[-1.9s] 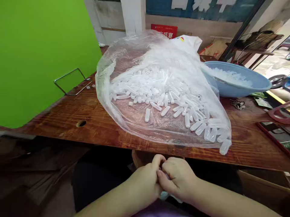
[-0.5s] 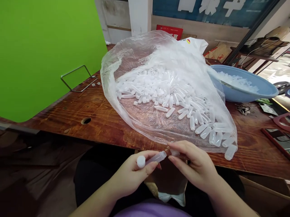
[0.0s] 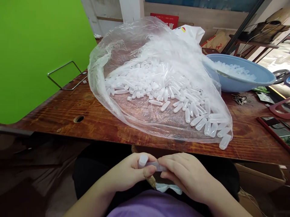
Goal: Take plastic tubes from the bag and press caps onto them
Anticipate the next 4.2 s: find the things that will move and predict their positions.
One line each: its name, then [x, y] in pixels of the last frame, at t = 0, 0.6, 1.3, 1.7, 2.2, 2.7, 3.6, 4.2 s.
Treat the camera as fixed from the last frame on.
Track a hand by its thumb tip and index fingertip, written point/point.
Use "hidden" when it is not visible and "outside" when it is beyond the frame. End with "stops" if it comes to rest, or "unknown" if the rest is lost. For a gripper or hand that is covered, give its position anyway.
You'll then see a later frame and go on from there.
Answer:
large clear plastic bag of tubes and caps: [159, 83] [159, 83] [159, 83] [152, 79] [155, 80] [157, 85] [161, 87] [161, 87]
capped translucent plastic tube: [143, 161] [150, 169] [156, 170] [158, 155] hidden hidden hidden hidden
translucent plastic tube: [155, 166] [160, 167] [162, 167] [162, 151] hidden hidden hidden hidden
translucent plastic tube: [225, 142] [225, 142] [225, 142] [218, 131] hidden hidden hidden hidden
translucent plastic tube: hidden hidden hidden hidden hidden hidden [141, 118] [142, 139]
left hand: [160, 170]/[158, 173] [161, 172]/[163, 171] [158, 172]/[163, 170] [158, 159]/[159, 153] [199, 162]/[199, 160] [187, 129]/[185, 127] [142, 119]/[145, 114] [144, 143]/[151, 137]
right hand: [163, 176]/[157, 165] [170, 169]/[166, 168] [161, 157]/[164, 173] [214, 132]/[216, 118] [195, 110]/[195, 103] [191, 92]/[189, 94] [149, 96]/[148, 93] [152, 142]/[137, 134]

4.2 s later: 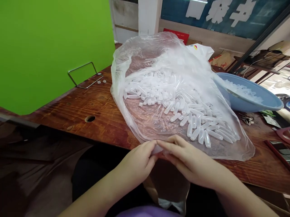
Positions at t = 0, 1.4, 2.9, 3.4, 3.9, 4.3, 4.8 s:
translucent plastic tube: [157, 149] [167, 180] hidden hidden hidden [166, 123] [166, 126]
left hand: [157, 153]/[162, 147] [171, 187]/[171, 192] [162, 112]/[163, 109] [177, 119]/[174, 117] [183, 118]/[180, 116] [160, 124]/[160, 124] [171, 122]/[172, 120]
right hand: [169, 155]/[155, 144] [173, 179]/[176, 183] [172, 100]/[169, 98] unknown

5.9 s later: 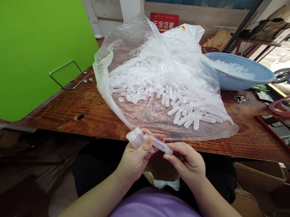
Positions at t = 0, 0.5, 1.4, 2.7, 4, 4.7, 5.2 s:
translucent plastic tube: [133, 139] [133, 139] [132, 142] [140, 152] hidden hidden hidden
translucent plastic tube: [140, 136] [139, 137] [139, 139] [148, 152] hidden hidden hidden
translucent plastic tube: [157, 143] [156, 144] [157, 148] [148, 182] hidden hidden hidden
small white plastic cap: [169, 151] [165, 150] [166, 156] [146, 197] hidden hidden hidden
left hand: [153, 139]/[150, 135] [153, 139]/[150, 136] [154, 142]/[151, 139] [158, 165]/[159, 163] unknown
right hand: [166, 155]/[165, 146] [166, 156]/[165, 150] [158, 169]/[167, 158] [176, 155]/[171, 150] [174, 171]/[168, 166] unknown

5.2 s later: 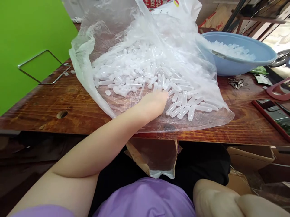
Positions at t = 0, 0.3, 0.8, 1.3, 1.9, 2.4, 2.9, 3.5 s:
translucent plastic tube: hidden [143, 107] [126, 138] [125, 149] [145, 158] [148, 163] [149, 159] [142, 158]
small white plastic cap: hidden hidden hidden [136, 136] [155, 157] [155, 163] [150, 160] [145, 158]

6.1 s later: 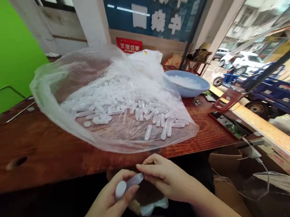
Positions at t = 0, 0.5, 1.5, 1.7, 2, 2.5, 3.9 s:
translucent plastic tube: [121, 190] [128, 196] [132, 197] [134, 199] [139, 199] hidden hidden
small white plastic cap: [121, 187] [131, 190] [136, 192] [137, 194] [142, 196] hidden hidden
translucent plastic tube: [135, 180] [143, 189] [143, 190] [144, 190] [145, 190] hidden hidden
translucent plastic tube: [148, 133] [148, 133] [148, 133] [148, 133] [148, 133] [148, 133] [131, 167]
left hand: [138, 186]/[139, 182] [144, 194]/[143, 193] [143, 196]/[143, 194] [142, 196]/[144, 197] [136, 200]/[143, 197] [152, 191]/[157, 193] [129, 171]/[129, 177]
right hand: [147, 181]/[133, 173] [153, 192]/[148, 188] [148, 194]/[145, 189] [144, 189]/[149, 196] [143, 186]/[149, 197] [162, 164]/[161, 168] [133, 175]/[120, 161]

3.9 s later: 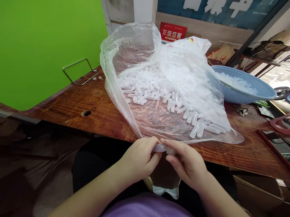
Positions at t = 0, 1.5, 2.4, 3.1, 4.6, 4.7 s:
translucent plastic tube: [159, 148] [164, 170] [163, 165] hidden [139, 139] [137, 143]
small white plastic cap: [170, 151] [171, 172] [168, 166] hidden [142, 136] [139, 138]
left hand: [159, 151]/[157, 155] [159, 168]/[157, 171] [160, 168]/[159, 166] [191, 128]/[190, 127] [149, 142]/[151, 140] [147, 145]/[146, 148]
right hand: [168, 155]/[161, 139] [174, 172]/[170, 175] [186, 151]/[184, 154] [199, 134]/[192, 126] [147, 103]/[146, 101] [140, 104]/[141, 100]

